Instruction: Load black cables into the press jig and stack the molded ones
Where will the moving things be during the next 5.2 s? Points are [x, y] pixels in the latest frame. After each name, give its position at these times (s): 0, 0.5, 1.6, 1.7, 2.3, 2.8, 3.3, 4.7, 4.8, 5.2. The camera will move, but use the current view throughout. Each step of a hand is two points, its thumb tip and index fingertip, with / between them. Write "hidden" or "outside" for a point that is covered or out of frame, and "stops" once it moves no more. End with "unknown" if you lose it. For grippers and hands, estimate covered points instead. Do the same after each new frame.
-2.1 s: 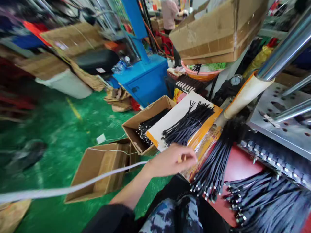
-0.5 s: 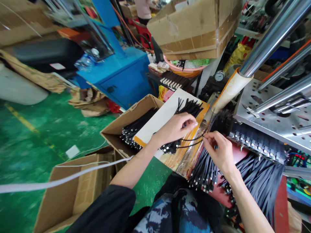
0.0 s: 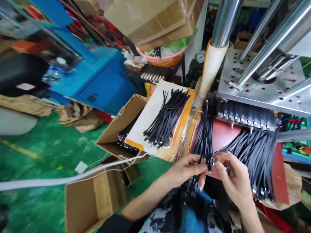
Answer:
pair of flat black cables: [210, 154] [220, 164] [220, 159] [220, 159] [218, 172] [219, 162] [224, 164] [224, 163] [223, 163] [221, 160]
left hand: [207, 167]/[205, 174] [213, 182]/[204, 190] [214, 175]/[217, 189] [215, 176]/[217, 190] [216, 181]/[220, 197] [216, 172]/[213, 179] [213, 172]/[208, 182] [213, 178]/[208, 187] [214, 178]/[208, 188] [211, 176]/[205, 184]
right hand: [215, 163]/[213, 160] [222, 159]/[213, 163] [223, 156]/[215, 159] [221, 155]/[213, 160] [219, 157]/[212, 160] [214, 163]/[213, 173] [216, 171]/[216, 179] [216, 170]/[216, 182] [214, 170]/[214, 180] [213, 166]/[207, 167]

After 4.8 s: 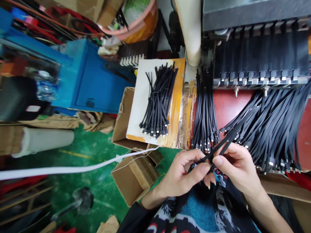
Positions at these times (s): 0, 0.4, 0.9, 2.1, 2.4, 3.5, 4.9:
pair of flat black cables: [224, 145] [220, 142] [208, 140] [182, 118] [153, 109] hidden hidden
batch of molded black cables: [261, 54] [261, 54] [261, 54] [261, 54] [261, 54] hidden [183, 135]
left hand: [211, 166]/[208, 174] [207, 164]/[205, 170] [195, 167]/[200, 171] [168, 151]/[170, 159] [148, 143]/[137, 127] [181, 124]/[188, 109] [172, 160]/[177, 164]
right hand: [211, 157]/[214, 167] [209, 152]/[204, 153] [196, 150]/[204, 162] [169, 112]/[180, 119] [175, 105]/[175, 97] unknown

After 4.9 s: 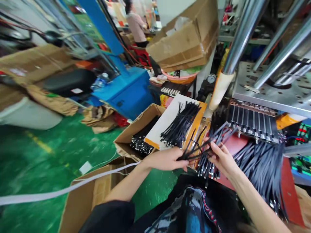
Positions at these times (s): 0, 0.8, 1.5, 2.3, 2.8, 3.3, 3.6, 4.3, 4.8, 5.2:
flat black cable: hidden hidden [233, 172] [244, 159] [242, 155] [229, 113] [228, 113] [228, 114] stops
flat black cable: hidden [259, 164] [265, 179] [241, 166] [240, 162] [242, 135] [240, 114] [237, 114] [236, 117] [235, 117]
left hand: [190, 164]/[191, 170] [211, 142]/[206, 144] [247, 159]/[237, 169] [255, 151]/[255, 157] [255, 151]/[253, 155] [232, 106]/[232, 108] [228, 107]/[230, 101] [228, 129]/[233, 124] [236, 128]/[236, 114] [235, 107]/[235, 104]
right hand: [210, 142]/[207, 144] [253, 168]/[258, 179] [260, 179]/[262, 190] [239, 167]/[235, 167] [238, 157]/[241, 169] [234, 146]/[238, 156] [238, 116]/[240, 125] [235, 111]/[236, 111] [244, 119]/[237, 110] [243, 103]/[237, 99]

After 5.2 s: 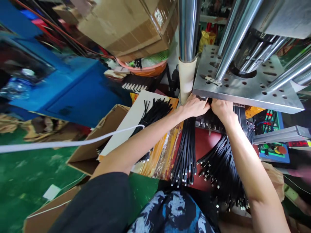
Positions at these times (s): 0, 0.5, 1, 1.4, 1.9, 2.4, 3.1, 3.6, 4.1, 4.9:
flat black cable: hidden [181, 152] [208, 173] [201, 180] [214, 175] [211, 172] [209, 114] [210, 116] [212, 117] [213, 115]
flat black cable: hidden [233, 158] [215, 152] [222, 169] [219, 174] [215, 174] [225, 146] [218, 113] [222, 115] [220, 115]
left hand: [207, 103]/[207, 99] [184, 147]/[182, 151] [215, 171]/[211, 176] [213, 189]/[209, 197] [223, 170]/[224, 171] [230, 173]/[222, 170] [214, 106]/[212, 108] [205, 132]/[212, 125] [213, 137]/[216, 122] [217, 104]/[215, 103]
right hand: [214, 96]/[209, 92] [231, 162]/[233, 169] [214, 182]/[220, 200] [215, 173]/[214, 183] [212, 174]/[211, 180] [210, 176]/[207, 176] [215, 155]/[220, 165] [212, 109]/[216, 116] [222, 113]/[219, 109] [222, 102]/[219, 99]

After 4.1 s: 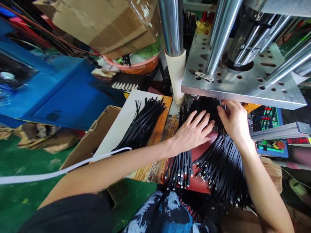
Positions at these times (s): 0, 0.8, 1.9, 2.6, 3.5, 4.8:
flat black cable: hidden hidden [179, 153] [202, 200] [210, 180] [220, 117]
flat black cable: hidden hidden [240, 166] [219, 182] [217, 184] [228, 115]
left hand: [210, 137]/[213, 122] [213, 102]/[212, 100] [182, 148]/[179, 153] [202, 206]/[199, 212] [219, 172]/[219, 174] [217, 130]/[222, 127]
right hand: [218, 111]/[216, 107] [219, 99]/[215, 96] [238, 168]/[236, 172] [214, 182]/[211, 184] [213, 177]/[212, 178] [223, 111]/[225, 115]

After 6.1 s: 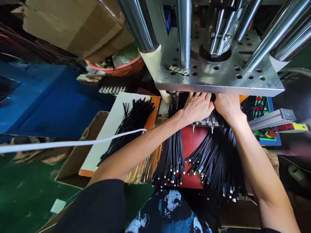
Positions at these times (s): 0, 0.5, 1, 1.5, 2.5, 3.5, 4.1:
flat black cable: hidden [171, 145] [171, 147] [186, 146] [198, 169] [215, 110] [220, 110]
flat black cable: hidden [223, 157] [226, 164] [191, 150] [207, 181] [230, 129] [228, 108]
left hand: [211, 100]/[210, 95] [179, 144]/[174, 148] [174, 147]/[171, 152] [183, 161]/[179, 167] [209, 163]/[210, 166] [215, 103]/[212, 104] [220, 132]/[223, 121]
right hand: [216, 92]/[211, 89] [220, 155]/[226, 164] [219, 176]/[224, 186] [188, 179]/[194, 192] [207, 180]/[204, 179] [226, 131]/[236, 141] [220, 101]/[223, 105]

